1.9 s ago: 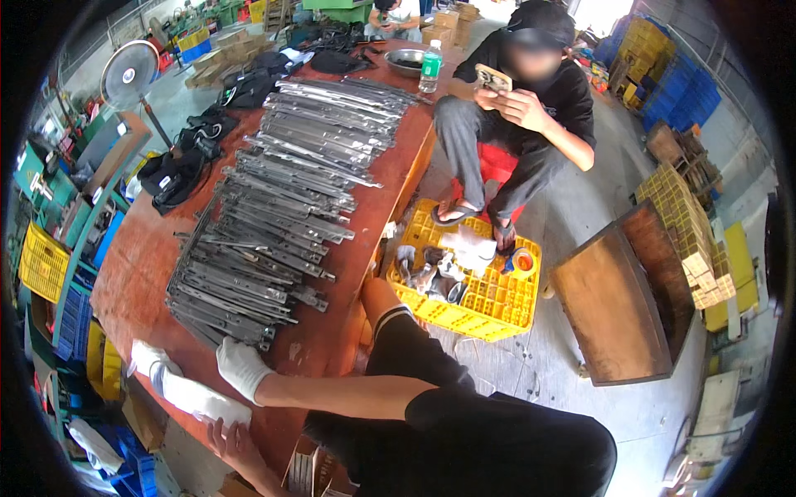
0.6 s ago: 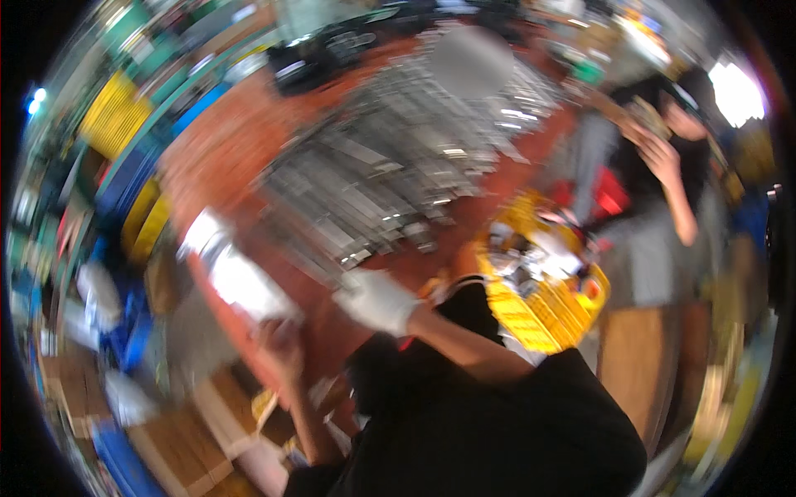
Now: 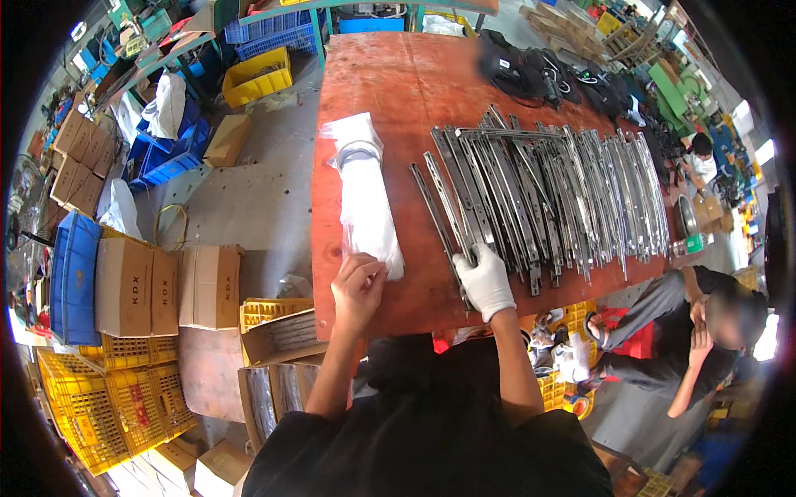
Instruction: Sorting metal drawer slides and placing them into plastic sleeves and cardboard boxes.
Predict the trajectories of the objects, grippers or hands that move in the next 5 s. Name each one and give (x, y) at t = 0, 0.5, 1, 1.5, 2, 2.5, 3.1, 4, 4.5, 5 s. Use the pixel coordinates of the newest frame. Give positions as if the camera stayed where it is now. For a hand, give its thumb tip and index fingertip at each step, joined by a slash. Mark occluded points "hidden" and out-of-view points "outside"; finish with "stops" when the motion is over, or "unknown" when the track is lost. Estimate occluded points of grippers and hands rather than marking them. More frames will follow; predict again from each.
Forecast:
bunch of metal drawer slides: (448, 230) (447, 225) (435, 220) (439, 270) (429, 299) (437, 289) (427, 328) (469, 390) (488, 413) (427, 419)
clear plastic sleeve: (364, 209) (367, 207) (365, 209) (365, 208) (365, 209) (366, 210) (369, 226) (339, 286) (375, 390) (433, 418)
left hand: (383, 271)/(381, 265) (385, 269)/(386, 262) (387, 271)/(388, 265) (382, 273)/(381, 265) (373, 267)/(375, 261) (369, 269)/(370, 264) (372, 290)/(370, 284) (392, 344)/(424, 321) (452, 407)/(451, 390) (456, 432)/(442, 421)
right hand: (454, 253)/(462, 258) (460, 248)/(471, 244) (424, 237)/(456, 217) (426, 271)/(429, 264) (427, 318)/(423, 284) (432, 305)/(433, 272) (408, 319)/(398, 298) (425, 358)/(406, 361) (570, 451)/(498, 380) (464, 309)/(449, 290)

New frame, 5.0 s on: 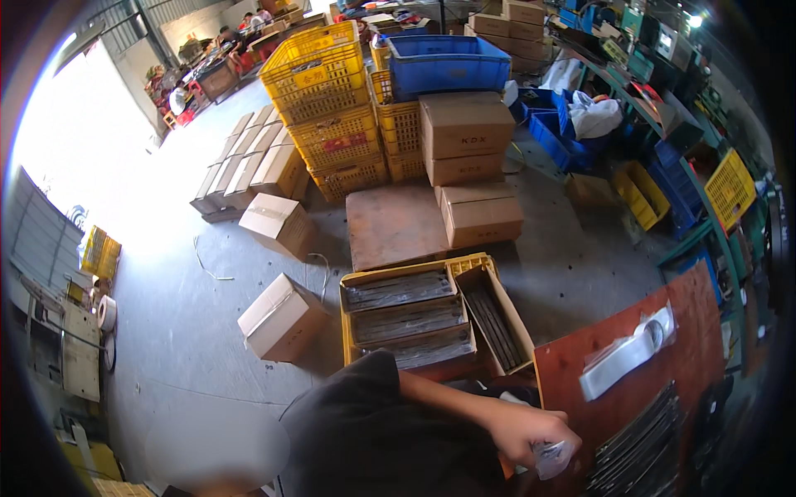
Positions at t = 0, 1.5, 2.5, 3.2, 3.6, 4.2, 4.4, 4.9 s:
bunch of metal drawer slides: (547, 455) (469, 380) (488, 392) (483, 332) (465, 325) hidden hidden hidden
clear plastic sleeve: (550, 458) (468, 388) (487, 396) (483, 332) (465, 325) hidden hidden hidden
bunch of metal drawer slides: hidden hidden hidden hidden hidden (640, 409) (610, 419) (604, 425)
left hand: (536, 480)/(550, 466) (486, 348)/(488, 344) (476, 384)/(498, 383) (468, 327)/(470, 330) (455, 319)/(456, 320) (576, 353)/(593, 346) (579, 352)/(589, 349) (588, 361)/(599, 365)
right hand: (572, 452)/(582, 436) (450, 410)/(459, 396) (468, 427)/(482, 416) (531, 449)/(543, 443) (559, 455)/(570, 451) (630, 419)/(635, 425) (602, 421)/(610, 429) (593, 416)/(602, 431)

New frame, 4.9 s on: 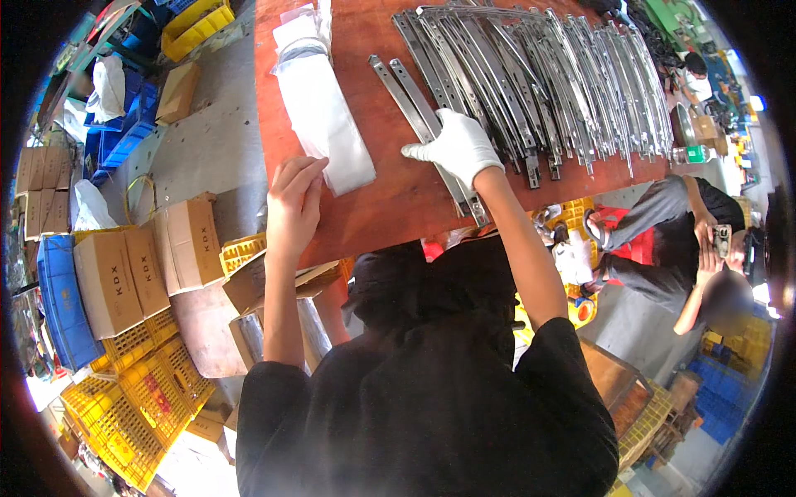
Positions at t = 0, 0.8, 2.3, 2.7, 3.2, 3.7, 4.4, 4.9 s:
bunch of metal drawer slides: (429, 130) (427, 131) (393, 147) (409, 203) (397, 215) (385, 225) (378, 220) (371, 210)
left hand: (317, 179)/(325, 162) (306, 174)/(300, 168) (346, 159)/(343, 142) (331, 150)/(330, 140) (315, 163)/(315, 159) (308, 170)/(305, 170) (315, 188)/(312, 185) (332, 199)/(329, 195)
right hand: (409, 153)/(438, 130) (412, 123)/(414, 122) (358, 165)/(376, 143) (399, 241)/(391, 215) (402, 223)/(374, 224) (366, 240)/(362, 232) (354, 238)/(362, 222) (360, 226)/(372, 206)

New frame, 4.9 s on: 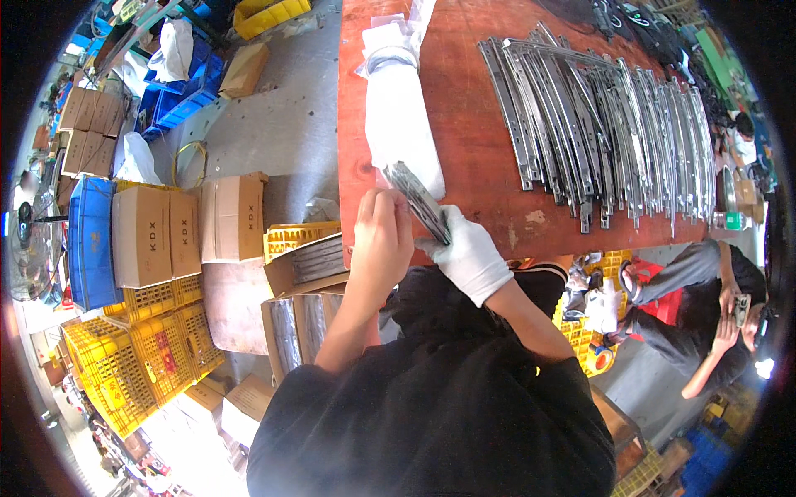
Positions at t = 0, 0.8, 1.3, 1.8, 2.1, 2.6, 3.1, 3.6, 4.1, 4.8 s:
bunch of metal drawer slides: (435, 226) (497, 345) (488, 376) (459, 330) (437, 331) (341, 255) (347, 256) (330, 254) hidden hidden
clear plastic sleeve: (396, 130) (346, 268) (487, 379) (479, 340) (444, 332) (341, 255) (347, 256) (330, 254) hidden hidden
bunch of metal drawer slides: hidden hidden hidden hidden hidden hidden hidden (512, 103) (503, 96) (489, 158)
left hand: (403, 209)/(401, 204) (428, 313)/(445, 289) (484, 380)/(495, 363) (428, 389)/(395, 336) (376, 321)/(387, 288) (316, 268)/(320, 263) (329, 268)/(336, 258) (321, 267)/(324, 263) (331, 253)/(325, 252) (412, 193)/(413, 180)
right hand: (422, 239)/(436, 222) (472, 353)/(459, 324) (543, 362)/(516, 315) (420, 327)/(401, 315) (399, 338)/(377, 320) (433, 313)/(429, 286) (488, 265)/(489, 243) (502, 114)/(534, 104) (505, 108)/(510, 108) (480, 141)/(494, 145)

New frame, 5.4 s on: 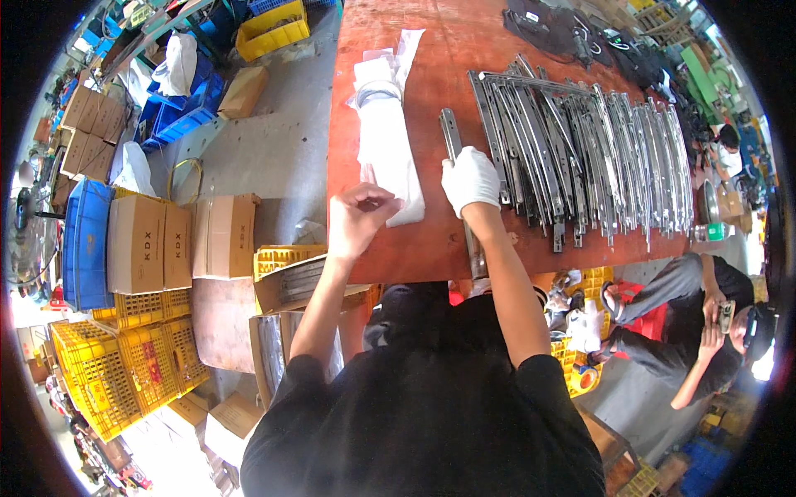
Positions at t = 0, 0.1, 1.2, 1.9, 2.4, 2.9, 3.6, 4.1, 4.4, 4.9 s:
bunch of metal drawer slides: (464, 186) (472, 186) (477, 233) (452, 262) (465, 344) (406, 364) (343, 319) (328, 273) (313, 290) hidden
clear plastic sleeve: (384, 147) (385, 147) (386, 137) (389, 164) (329, 278) (404, 360) (343, 319) (328, 273) (313, 290) hidden
left hand: (393, 207)/(391, 201) (398, 205)/(399, 198) (408, 191)/(410, 182) (413, 232)/(417, 228) (399, 329)/(419, 302) (440, 364)/(425, 355) (324, 317)/(330, 300) (327, 275)/(329, 271) (318, 291)/(320, 283) (363, 233)/(362, 220)
right hand: (447, 163)/(463, 166) (453, 163)/(465, 168) (468, 226)/(464, 202) (427, 258)/(422, 238) (451, 342)/(426, 338) (442, 353)/(419, 300) (378, 348)/(360, 319) (418, 343)/(419, 318) (460, 264)/(470, 242) (476, 164)/(488, 157)

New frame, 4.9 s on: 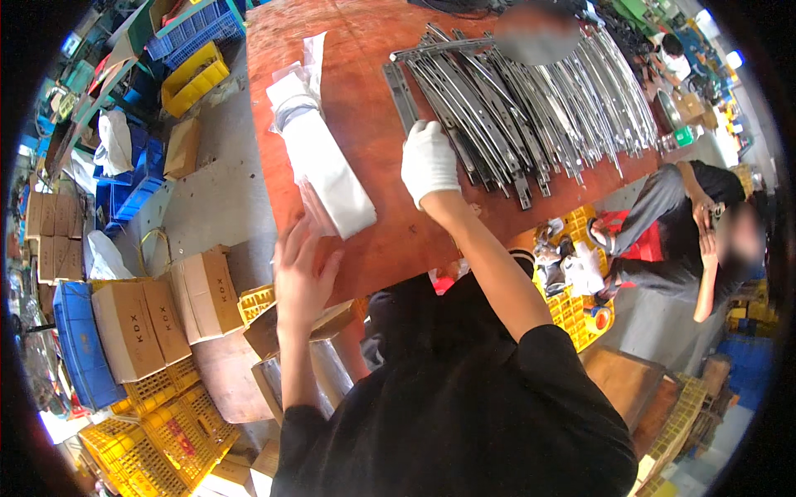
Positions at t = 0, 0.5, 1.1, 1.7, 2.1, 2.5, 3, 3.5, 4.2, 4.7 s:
bunch of metal drawer slides: (410, 124) (413, 161) (386, 170) (356, 171) (370, 161) (385, 165) (371, 154) (341, 180) (367, 150) (376, 141)
clear plastic sleeve: (323, 174) (328, 168) (319, 173) (316, 169) (318, 165) (309, 145) (317, 158) (307, 158) (319, 160) (322, 160)
left hand: (322, 250)/(317, 237) (326, 230)/(326, 223) (320, 210)/(310, 209) (319, 210)/(309, 210) (319, 208)/(313, 203) (311, 208)/(308, 204) (330, 205)/(329, 195) (314, 212)/(310, 198) (359, 197)/(353, 192) (371, 200)/(358, 195)
right hand: (419, 144)/(428, 133) (418, 166)/(426, 170) (386, 157)/(390, 156) (358, 169)/(363, 169) (366, 164)/(370, 160) (382, 184)/(388, 169) (357, 191)/(366, 171) (353, 198)/(350, 195) (373, 175)/(376, 170) (375, 169)/(374, 164)

